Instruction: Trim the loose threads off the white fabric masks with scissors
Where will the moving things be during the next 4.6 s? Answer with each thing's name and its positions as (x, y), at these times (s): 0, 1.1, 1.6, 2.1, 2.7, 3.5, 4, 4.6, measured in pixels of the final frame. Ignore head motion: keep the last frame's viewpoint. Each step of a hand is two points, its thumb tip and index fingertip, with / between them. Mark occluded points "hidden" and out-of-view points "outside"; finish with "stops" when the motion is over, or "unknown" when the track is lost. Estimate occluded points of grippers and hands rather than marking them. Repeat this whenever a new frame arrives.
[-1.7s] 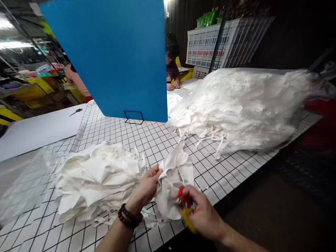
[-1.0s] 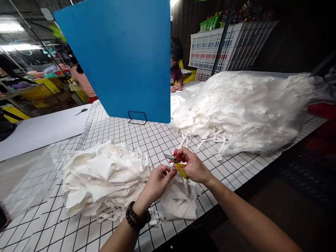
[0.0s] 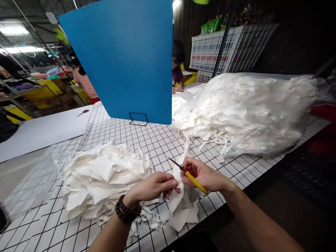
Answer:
red and yellow handled scissors: (188, 174) (178, 141) (205, 193) (201, 206) (200, 208) (203, 212) (202, 212) (208, 204)
white fabric mask: (184, 197) (188, 180) (181, 176) (183, 176) (183, 176) stops
right hand: (182, 182)/(186, 173) (177, 143)/(181, 139) (193, 202)/(201, 191) (198, 216)/(204, 203) (194, 217)/(204, 207) (196, 216)/(207, 212) (194, 221)/(205, 210) (197, 210)/(208, 202)

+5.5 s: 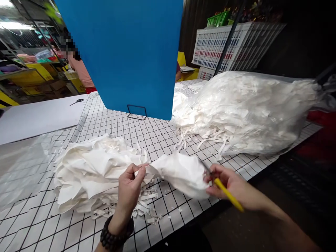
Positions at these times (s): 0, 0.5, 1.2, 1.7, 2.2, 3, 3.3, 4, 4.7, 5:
red and yellow handled scissors: (218, 183) (179, 162) (205, 162) (188, 197) (174, 173) (186, 188) (184, 189) (185, 191) stops
white fabric mask: (181, 173) (183, 191) (179, 147) (168, 155) (163, 156) (161, 156) (161, 157) (161, 158) stops
left hand: (144, 168)/(138, 180) (157, 175)/(151, 174) (170, 136)/(177, 128) (178, 183)/(183, 192) (166, 186)/(169, 189) (167, 184)/(171, 190) (167, 185)/(172, 192) (167, 186)/(172, 193) stops
right hand: (208, 183)/(211, 175) (180, 165)/(179, 160) (194, 169)/(197, 165) (177, 197)/(185, 193) (169, 179)/(173, 171) (183, 196)/(188, 185) (181, 195)/(186, 186) (180, 200)/(187, 189) (180, 200)/(189, 190) (179, 199)/(190, 191)

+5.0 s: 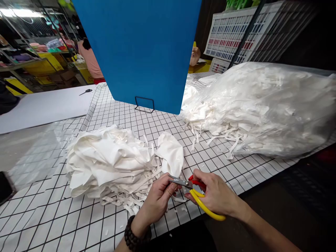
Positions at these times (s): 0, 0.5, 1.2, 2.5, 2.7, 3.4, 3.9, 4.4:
red and yellow handled scissors: (194, 190) (207, 176) (192, 125) (193, 173) (201, 174) (206, 186) stops
white fabric mask: (171, 154) (171, 152) (127, 134) stops
white fabric mask: hidden hidden hidden (195, 143) (195, 145) (194, 150) stops
left hand: (177, 183)/(180, 190) (168, 173)/(172, 178) unknown
right hand: (188, 195)/(199, 188) (197, 179)/(205, 176) (192, 125)/(194, 123) (190, 174)/(194, 167) (190, 171)/(197, 169) (200, 193)/(208, 182) (197, 192)/(208, 184) (199, 192)/(210, 186)

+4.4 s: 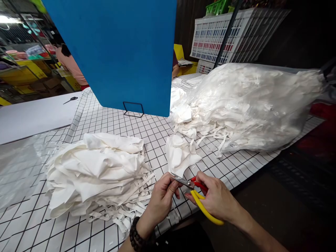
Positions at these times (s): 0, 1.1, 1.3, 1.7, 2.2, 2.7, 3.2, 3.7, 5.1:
red and yellow handled scissors: (195, 189) (213, 164) (207, 146) (216, 135) (237, 195) (240, 230) (194, 190) (186, 193) (195, 200)
white fabric mask: (181, 154) (180, 156) (178, 158) (163, 156) (175, 174) (174, 173) (169, 173) (165, 169) (165, 171)
left hand: (178, 181)/(182, 188) (173, 180)/(177, 187) (164, 178)/(167, 186) (136, 160)/(138, 168) (192, 196)/(201, 208) (190, 182)/(199, 185) (181, 197)/(185, 205) (168, 191)/(175, 196) (173, 196)/(179, 204)
right hand: (189, 196)/(199, 188) (202, 166)/(210, 163) (200, 148)/(206, 145) (204, 138)/(210, 136) (216, 192)/(218, 185) (212, 231)/(216, 221) (186, 190)/(191, 182) (173, 192)/(182, 184) (190, 206)/(197, 198)

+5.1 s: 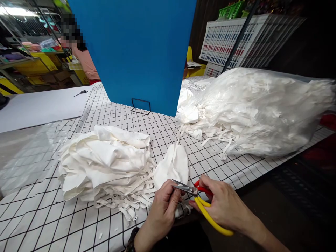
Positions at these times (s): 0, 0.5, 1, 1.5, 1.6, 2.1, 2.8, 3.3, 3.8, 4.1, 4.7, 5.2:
red and yellow handled scissors: (200, 196) (200, 197) (208, 187) (214, 172) (210, 157) (192, 164) (227, 184) (229, 171) (221, 166) (207, 188) (212, 198) (207, 198)
white fabric mask: (172, 166) (172, 166) (173, 166) (166, 163) (138, 147) (116, 145) hidden hidden hidden hidden hidden hidden
white fabric mask: hidden hidden hidden hidden hidden (190, 140) (197, 176) (194, 171) (193, 173) (196, 166) (195, 168) (194, 169)
left hand: (180, 190)/(185, 198) (182, 191)/(186, 198) (179, 187)/(184, 194) (156, 160)/(154, 153) (130, 139)/(122, 132) (156, 161)/(161, 148) (170, 162)/(174, 160) (169, 168)/(163, 174) (187, 189)/(186, 197) (195, 186)/(196, 194) (188, 184)/(188, 192) (187, 187)/(189, 196)
right hand: (195, 201)/(202, 194) (195, 202)/(204, 194) (199, 191)/(210, 187) (205, 171)/(215, 172) (205, 157)/(211, 156) (186, 165)/(189, 161) (218, 186)/(225, 182) (220, 172)/(226, 170) (211, 166)/(217, 162) (195, 194)/(201, 182) (204, 202)/(211, 191) (200, 202)/(209, 193)

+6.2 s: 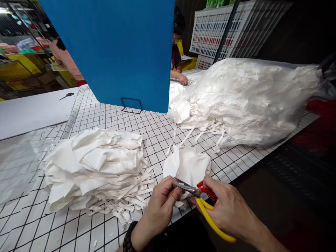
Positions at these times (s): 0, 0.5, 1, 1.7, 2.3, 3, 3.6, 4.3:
red and yellow handled scissors: (202, 197) (201, 197) (214, 172) (204, 167) (191, 169) (192, 171) (182, 163) (193, 191)
white fabric mask: (186, 165) (187, 166) (185, 170) (182, 173) (176, 184) (180, 184) (171, 187) (174, 174)
left hand: (181, 187)/(184, 195) (181, 189)/(182, 199) (180, 194)/(182, 201) (172, 143)/(174, 141) (172, 176)/(171, 166) (180, 204)/(176, 208) (169, 191)/(172, 198) (170, 191)/(175, 196)
right hand: (195, 198)/(206, 197) (195, 199)/(205, 195) (201, 176)/(212, 177) (194, 168)/(202, 166) (179, 174)/(184, 165) (184, 181)/(186, 168) (172, 174)/(177, 163) (187, 197)/(193, 185)

